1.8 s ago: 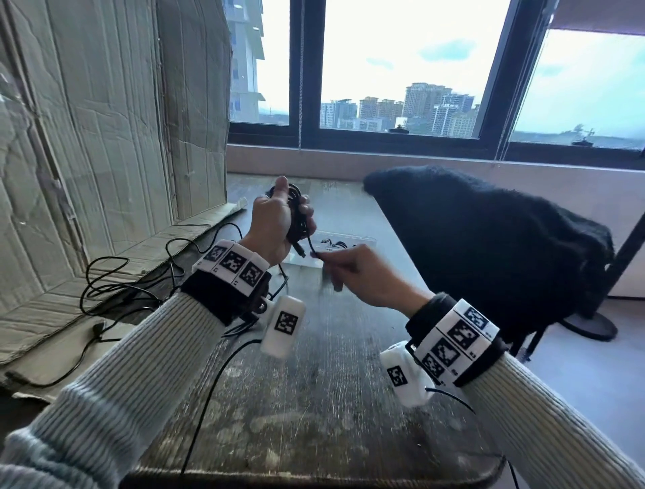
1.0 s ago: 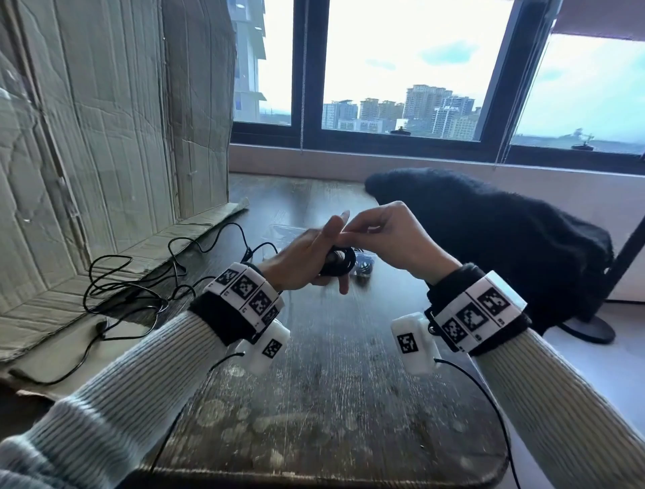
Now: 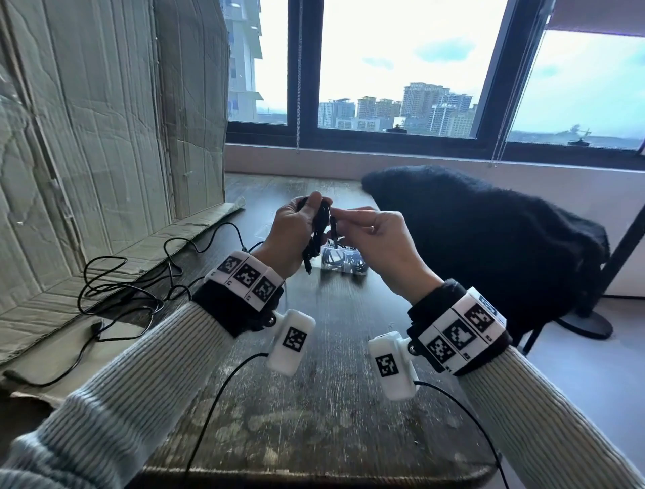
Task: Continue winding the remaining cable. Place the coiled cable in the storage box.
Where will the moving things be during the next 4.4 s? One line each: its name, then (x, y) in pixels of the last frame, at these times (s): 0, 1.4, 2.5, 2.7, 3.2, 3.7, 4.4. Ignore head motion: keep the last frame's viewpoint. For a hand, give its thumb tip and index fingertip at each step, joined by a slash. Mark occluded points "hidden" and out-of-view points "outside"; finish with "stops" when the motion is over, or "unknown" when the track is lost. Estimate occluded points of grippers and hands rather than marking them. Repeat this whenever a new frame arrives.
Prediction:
black cable (small coil): (319, 230) (340, 245) (325, 221) (319, 220) (321, 216) (347, 221) (312, 220)
clear plastic storage box: (335, 260) (335, 260) (335, 260) (335, 260) (335, 260) (335, 260) (346, 233)
left hand: (316, 193)/(330, 204) (343, 223)/(348, 217) (325, 197)/(332, 207) (311, 193)/(326, 207) (317, 190)/(331, 208) (356, 218)/(368, 231) (301, 235)/(298, 237)
right hand: (339, 224)/(332, 211) (336, 242)/(341, 233) (329, 233)/(322, 229) (330, 227)/(319, 219) (327, 231)/(314, 226) (355, 231)/(342, 232) (360, 251)/(355, 249)

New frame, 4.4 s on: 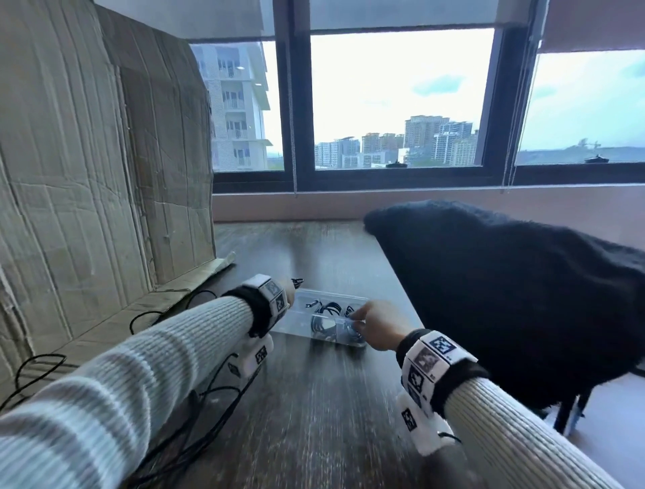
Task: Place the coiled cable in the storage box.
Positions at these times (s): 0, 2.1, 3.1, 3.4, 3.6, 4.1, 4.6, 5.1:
black cable (small coil): (296, 283) (368, 389) (358, 406) (341, 365) stops
long black cable: (207, 423) (207, 423) (207, 423) (207, 423) (207, 423) (207, 423) outside (117, 299)
clear plastic storage box: (321, 319) (380, 439) (380, 439) (380, 439) (361, 429) (317, 397) (308, 391) (308, 391)
left hand: (283, 303)/(282, 304) (358, 404)/(349, 404) (364, 399)/(351, 383) (344, 375)/(345, 369) (314, 411)/(316, 389) (264, 394)/(268, 369) outside/(173, 425) (189, 298)/(187, 304)
right hand: (354, 321)/(349, 317) (385, 422)/(374, 413) (382, 401)/(370, 403) (392, 401)/(393, 398) (412, 439)/(414, 433) (327, 380)/(324, 373) (184, 430)/(193, 434) (307, 212)/(307, 213)

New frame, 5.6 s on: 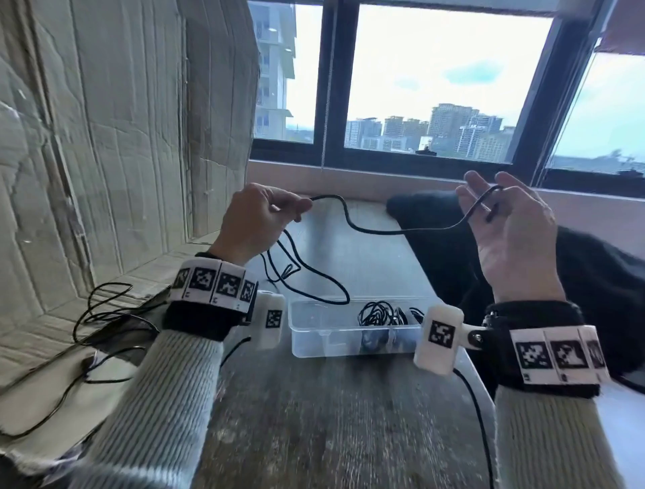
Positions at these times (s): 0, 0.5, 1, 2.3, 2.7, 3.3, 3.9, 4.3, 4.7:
long black cable: (348, 222) (349, 264) (366, 274) (381, 232) hidden hidden (359, 261) (418, 215) (483, 194)
left hand: (314, 200)/(308, 209) (343, 210)/(340, 206) (370, 208)/(374, 200) (361, 209)/(357, 196) unknown
right hand: (490, 199)/(496, 175) (439, 221)/(400, 214) (376, 213)/(370, 234) (366, 218)/(356, 232) unknown

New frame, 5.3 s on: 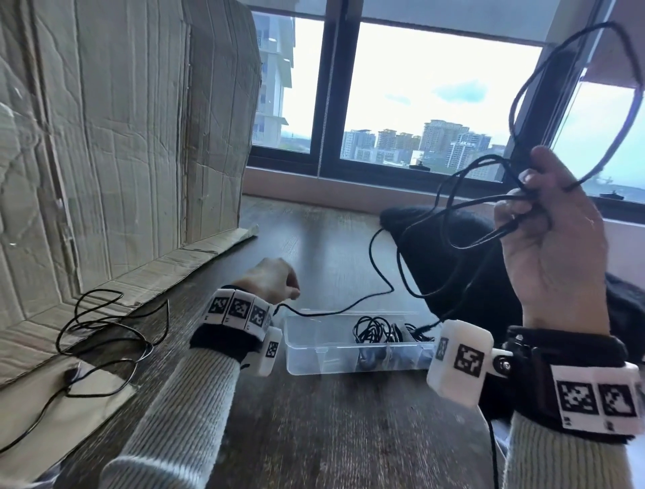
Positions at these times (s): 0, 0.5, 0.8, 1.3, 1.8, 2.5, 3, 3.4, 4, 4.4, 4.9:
long black cable: (479, 207) (520, 207) (505, 229) (410, 245) (326, 354) (299, 265) (278, 296) (345, 312) (335, 244) (323, 270) (333, 229)
clear plastic storage box: (361, 345) (361, 345) (361, 345) (367, 309) (359, 316) stops
left hand: (297, 298)/(298, 295) (323, 276)/(323, 278) (377, 360)/(368, 370) (337, 311)/(335, 313) (250, 224)/(235, 230) (299, 181)/(320, 202) (266, 173)/(305, 196) (346, 233)/(342, 272) (305, 201)/(335, 211) (311, 215)/(316, 239) (329, 217)/(338, 244)
right hand: (534, 177)/(531, 156) (604, 165)/(608, 140) (557, 196)/(552, 180) (448, 205)/(432, 195) (357, 316)/(342, 302) (319, 267)/(313, 272) (302, 315)/(300, 329) (346, 245)/(340, 242) (334, 265)/(333, 268) (343, 268)/(334, 283) (368, 235)/(361, 244)

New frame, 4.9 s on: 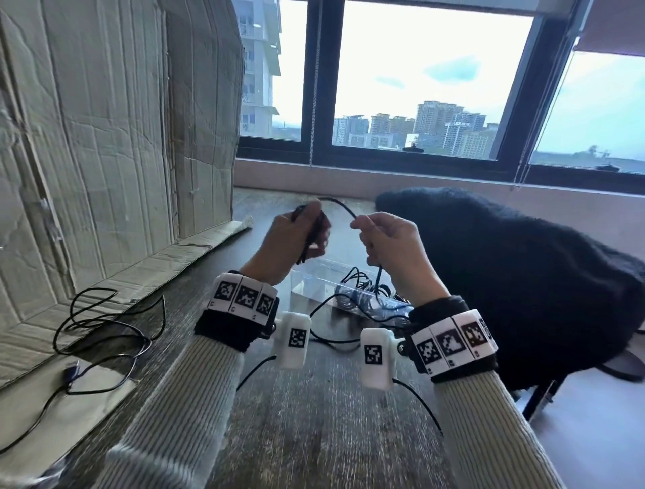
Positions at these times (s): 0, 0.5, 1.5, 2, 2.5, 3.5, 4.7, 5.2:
long black cable: (322, 214) (300, 256) (298, 230) (327, 257) (325, 252) (280, 227) (290, 227) (337, 268)
left hand: (318, 202)/(328, 229) (289, 198)/(295, 211) (284, 197)/(306, 203) (332, 222)/(325, 270) (348, 266)/(337, 279) (277, 193)/(289, 216) (287, 194)/(296, 216) (362, 253)/(350, 283)
right hand: (358, 218)/(352, 228) (329, 276)/(322, 277) (324, 250)/(321, 269) (329, 270)/(329, 277) (348, 246)/(349, 248) (344, 260)/(332, 272) (346, 272)/(338, 284) (342, 247)/(349, 245)

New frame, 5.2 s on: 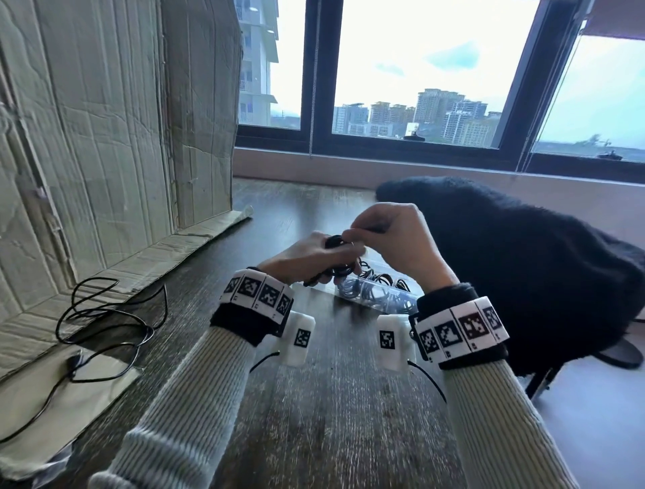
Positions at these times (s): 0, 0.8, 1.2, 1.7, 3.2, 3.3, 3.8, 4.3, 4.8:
long black cable: (340, 256) (288, 215) (335, 248) (324, 229) (298, 211) (298, 213) (311, 223) (360, 258) (318, 232)
left hand: (365, 241)/(353, 272) (273, 180)/(291, 192) (338, 213)/(339, 253) (348, 225)/(351, 229) (295, 178)/(315, 182) (289, 178)/(311, 183) (329, 205)/(317, 230) (366, 216)/(361, 223) (306, 196)/(304, 246)
right hand: (345, 235)/(352, 233) (333, 258)/(330, 274) (346, 239)/(343, 251) (378, 219)/(367, 220) (353, 228)/(345, 236) (334, 242)/(325, 251) (340, 246)/(335, 256) (362, 225)/(362, 226) (335, 251)/(337, 267)

